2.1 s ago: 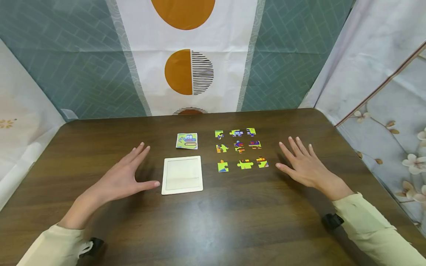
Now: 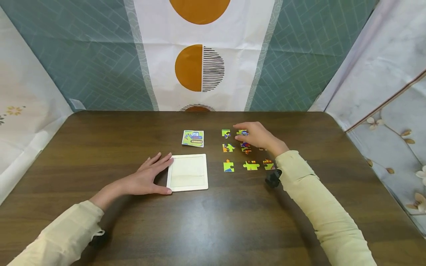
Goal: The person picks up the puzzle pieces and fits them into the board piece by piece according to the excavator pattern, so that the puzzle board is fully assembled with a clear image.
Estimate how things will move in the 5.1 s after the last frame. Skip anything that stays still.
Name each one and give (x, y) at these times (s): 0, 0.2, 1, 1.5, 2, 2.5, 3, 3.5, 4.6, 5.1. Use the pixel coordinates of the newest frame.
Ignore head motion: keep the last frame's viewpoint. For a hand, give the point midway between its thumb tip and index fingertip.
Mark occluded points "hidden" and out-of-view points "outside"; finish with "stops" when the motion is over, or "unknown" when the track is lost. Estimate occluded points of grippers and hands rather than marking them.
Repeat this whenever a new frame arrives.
green corner puzzle piece with excavator arm: (226, 133) (226, 133) (225, 133) (225, 134) (225, 134) (224, 132) (223, 132) (221, 135) (203, 149) (196, 153)
right hand: (233, 132) (231, 131) (225, 131) (225, 132) (225, 134) (224, 131) (223, 133) (221, 136) (203, 149) (195, 155)

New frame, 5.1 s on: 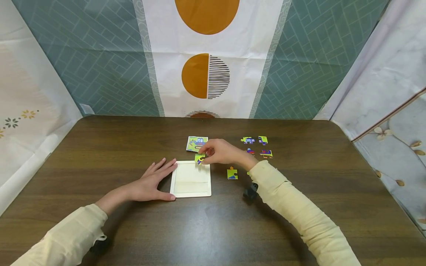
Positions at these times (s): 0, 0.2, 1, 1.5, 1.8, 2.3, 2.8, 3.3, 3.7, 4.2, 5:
green corner puzzle piece with excavator arm: (200, 158) (196, 160) (185, 167) stops
right hand: (199, 160) (195, 162) (184, 167) (180, 168) (180, 169) (180, 169) (180, 170) (181, 169) (183, 168) (186, 166) (202, 149)

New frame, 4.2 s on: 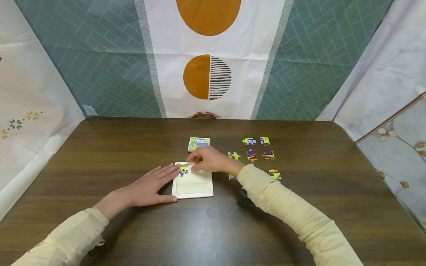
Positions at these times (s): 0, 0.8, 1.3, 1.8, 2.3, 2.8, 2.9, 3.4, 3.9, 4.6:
green edge puzzle piece with blue excavator cab: (249, 141) (249, 141) (249, 141) (249, 141) (249, 141) (249, 141) (249, 141) (249, 140) (246, 138) (239, 141)
right hand: (187, 167) (203, 150) (217, 142) (241, 132) (250, 137) (250, 140) (250, 140) (249, 139) (247, 138) (239, 142)

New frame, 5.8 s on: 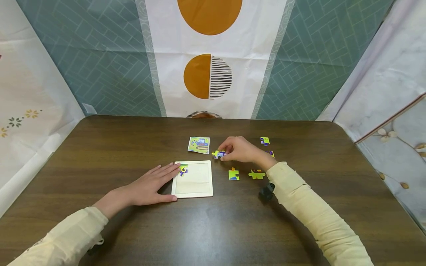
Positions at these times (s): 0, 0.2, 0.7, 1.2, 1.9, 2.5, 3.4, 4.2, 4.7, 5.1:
green edge puzzle piece with blue excavator cab: (218, 154) (216, 156) (206, 160) (196, 165) (192, 168) stops
right hand: (218, 156) (215, 158) (205, 162) (195, 166) (191, 169) (190, 170) (190, 169) (190, 170) (191, 170) (194, 166)

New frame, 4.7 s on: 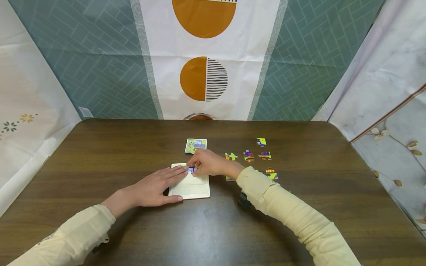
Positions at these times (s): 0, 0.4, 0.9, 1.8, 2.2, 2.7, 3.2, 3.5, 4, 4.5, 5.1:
right hand: (188, 171) (191, 168) (200, 157) (227, 136) (239, 133) (253, 135) (259, 138) stops

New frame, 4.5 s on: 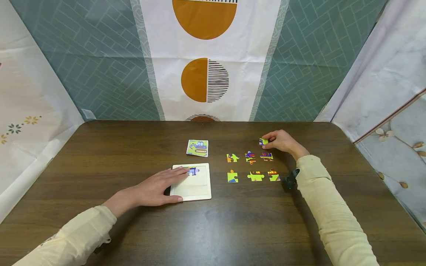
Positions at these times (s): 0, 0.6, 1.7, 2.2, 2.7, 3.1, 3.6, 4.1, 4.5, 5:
green corner puzzle piece with purple cab window: (264, 142) (263, 139) (250, 142) (242, 146) (233, 152) (225, 157) (212, 162) (204, 167) (201, 169) (200, 170)
right hand: (261, 143) (261, 142) (247, 144) (239, 147) (230, 153) (221, 159) (208, 164) (200, 169) (197, 172) (197, 173)

